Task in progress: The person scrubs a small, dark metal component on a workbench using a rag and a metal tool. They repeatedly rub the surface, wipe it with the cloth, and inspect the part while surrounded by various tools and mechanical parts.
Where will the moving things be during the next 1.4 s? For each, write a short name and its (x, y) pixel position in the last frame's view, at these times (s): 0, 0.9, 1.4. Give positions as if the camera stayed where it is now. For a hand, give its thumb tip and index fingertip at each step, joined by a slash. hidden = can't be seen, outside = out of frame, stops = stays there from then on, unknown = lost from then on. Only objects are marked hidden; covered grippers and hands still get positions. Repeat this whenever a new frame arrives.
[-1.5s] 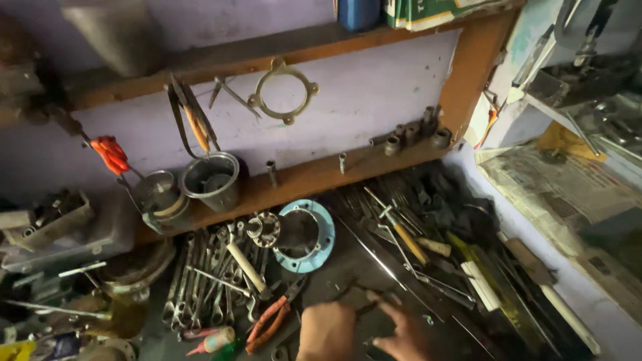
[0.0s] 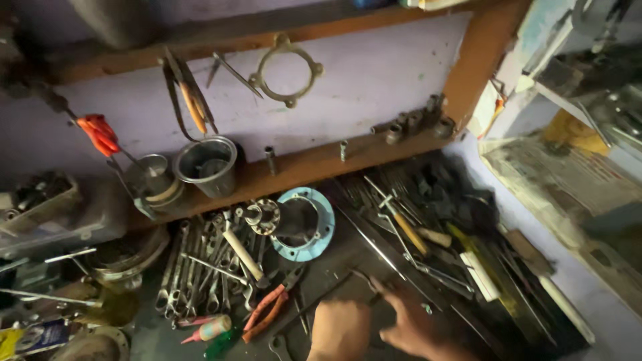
small dark metal component: (369, 281) (365, 300) hidden
left hand: (362, 322)/(357, 324) (307, 322)/(306, 326) (305, 320)/(305, 323)
right hand: (384, 336)/(378, 287) (353, 348)/(346, 297) (347, 326)/(347, 291)

